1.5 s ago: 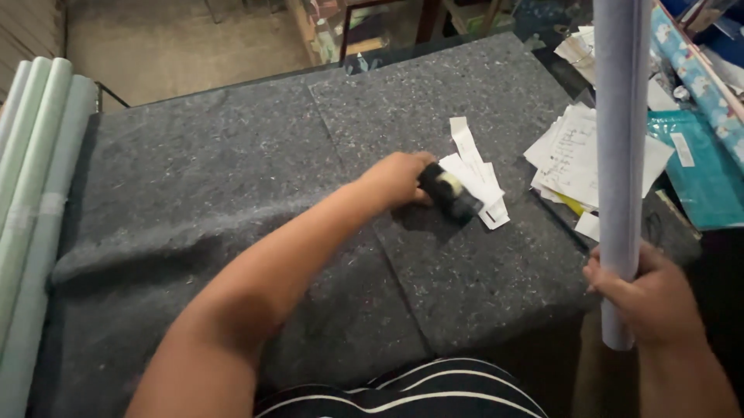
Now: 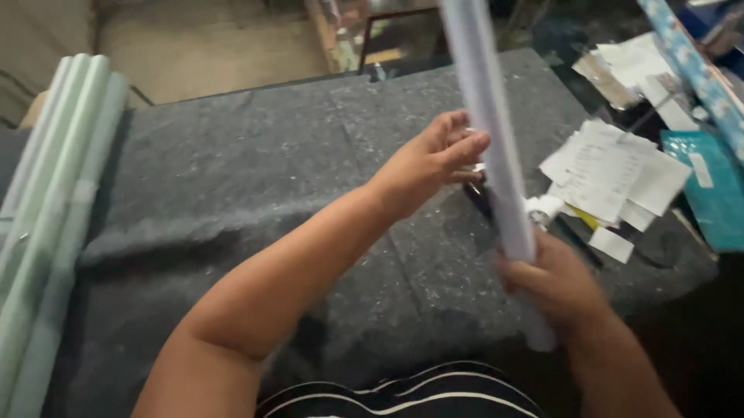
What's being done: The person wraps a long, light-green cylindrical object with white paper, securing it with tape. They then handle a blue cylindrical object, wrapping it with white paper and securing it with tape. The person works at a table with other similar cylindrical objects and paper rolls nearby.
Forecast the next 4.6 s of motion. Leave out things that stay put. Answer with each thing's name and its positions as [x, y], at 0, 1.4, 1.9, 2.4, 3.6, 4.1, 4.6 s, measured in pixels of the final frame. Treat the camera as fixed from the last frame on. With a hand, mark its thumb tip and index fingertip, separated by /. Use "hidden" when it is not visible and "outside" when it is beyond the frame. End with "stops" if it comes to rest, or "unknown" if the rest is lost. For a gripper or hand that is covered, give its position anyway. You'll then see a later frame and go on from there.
roll of blue paper with white backing: [498, 157] [324, 191] [329, 204] [319, 182] [331, 126] [321, 168] [333, 173]
left hand: [485, 137]/[481, 121] [333, 200]/[316, 197] [330, 208]/[319, 198] [318, 189]/[312, 166] [296, 136]/[302, 116] [304, 214]/[296, 209] [291, 209]/[287, 206]
right hand: [495, 266]/[501, 251] [418, 185]/[414, 156] [378, 196]/[376, 194] [384, 198]/[382, 197] [384, 213]/[385, 214] [395, 219]/[398, 213] [402, 214]/[403, 208]

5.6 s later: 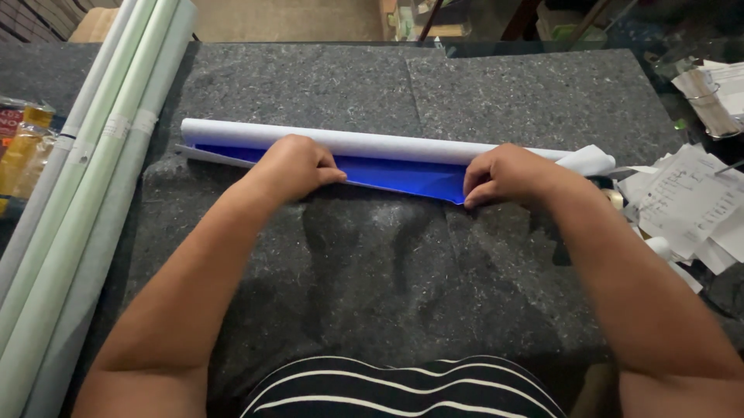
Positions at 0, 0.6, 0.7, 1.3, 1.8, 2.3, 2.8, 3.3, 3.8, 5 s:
roll of blue paper with white backing: [393, 149] [393, 148] [393, 149] [371, 157] [369, 150] [374, 142] [375, 148] [381, 147] [384, 148] [373, 153]
left hand: [344, 178]/[334, 177] [338, 193]/[334, 183] [334, 199]/[327, 180] [272, 193]/[265, 193] [313, 192]/[301, 173] [324, 191]/[314, 172] [324, 188]/[320, 183] [320, 186]/[316, 181] [319, 187]/[318, 184] [332, 185]/[325, 180]
right hand: [465, 207]/[464, 197] [484, 206]/[487, 197] [500, 210]/[502, 198] [502, 187]/[497, 184] [490, 194]/[489, 179] [468, 187]/[470, 181] [465, 185]/[465, 182] [469, 177]/[467, 176] [471, 181]/[467, 179] [382, 182]/[382, 179]

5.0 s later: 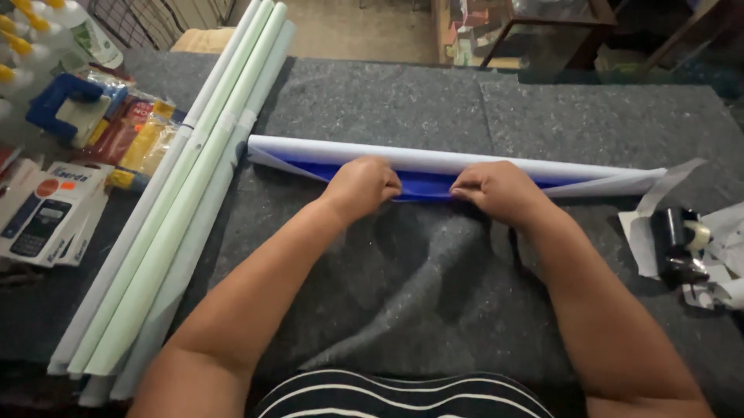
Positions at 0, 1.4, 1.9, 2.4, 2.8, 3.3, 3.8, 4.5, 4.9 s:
roll of blue paper with white backing: [444, 165] [441, 163] [441, 162] [439, 165] [432, 161] [430, 151] [436, 150] [446, 129] [444, 123]
thin rolled sheet of blue paper with white backing: hidden hidden hidden hidden hidden [400, 175] [420, 171] [438, 143] [447, 151]
left hand: [400, 191]/[394, 186] [398, 194]/[395, 192] [400, 193]/[398, 190] [397, 191]/[394, 187] [305, 169]/[305, 164] [307, 170]/[310, 148] [364, 169]/[371, 153] [380, 165]/[376, 125] [380, 159]/[385, 138]
right hand: [451, 193]/[450, 190] [456, 193]/[450, 190] [456, 188]/[450, 186] [431, 196]/[432, 193] [431, 198]/[431, 193] [461, 181]/[454, 167] [464, 175]/[459, 159] [489, 165]/[477, 150] [500, 166]/[495, 144]

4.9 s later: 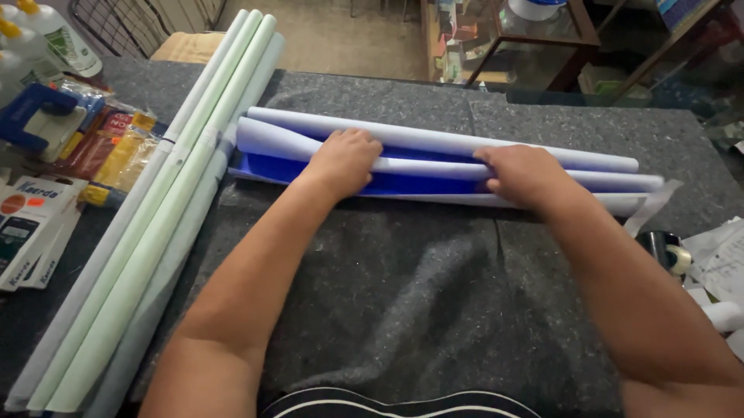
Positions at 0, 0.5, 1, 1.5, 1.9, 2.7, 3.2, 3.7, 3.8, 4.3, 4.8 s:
roll of blue paper with white backing: [432, 140] [436, 144] [437, 142] [435, 146] [435, 143] [432, 146] [438, 144] [434, 151] [437, 150] [434, 160] [431, 180]
thin rolled sheet of blue paper with white backing: [435, 168] [433, 170] [434, 168] [435, 172] [434, 170] [439, 168] [441, 167] [437, 168] [436, 164] [434, 195] [425, 218]
left hand: [368, 175]/[373, 154] [356, 171]/[356, 155] [370, 172]/[376, 148] [373, 182]/[378, 153] [371, 180]/[378, 154] [374, 178]/[377, 156] [377, 176]/[380, 158] [382, 177]/[384, 157] [383, 180]/[385, 161] [378, 211]/[379, 189] [372, 223]/[374, 206]
right hand: [488, 185]/[482, 162] [486, 192]/[480, 172] [480, 189]/[472, 175] [478, 196]/[467, 166] [480, 190]/[467, 163] [487, 184]/[475, 162] [489, 181]/[475, 161] [493, 180]/[483, 163] [499, 181]/[486, 159] [498, 214]/[492, 188] [500, 234]/[489, 203]

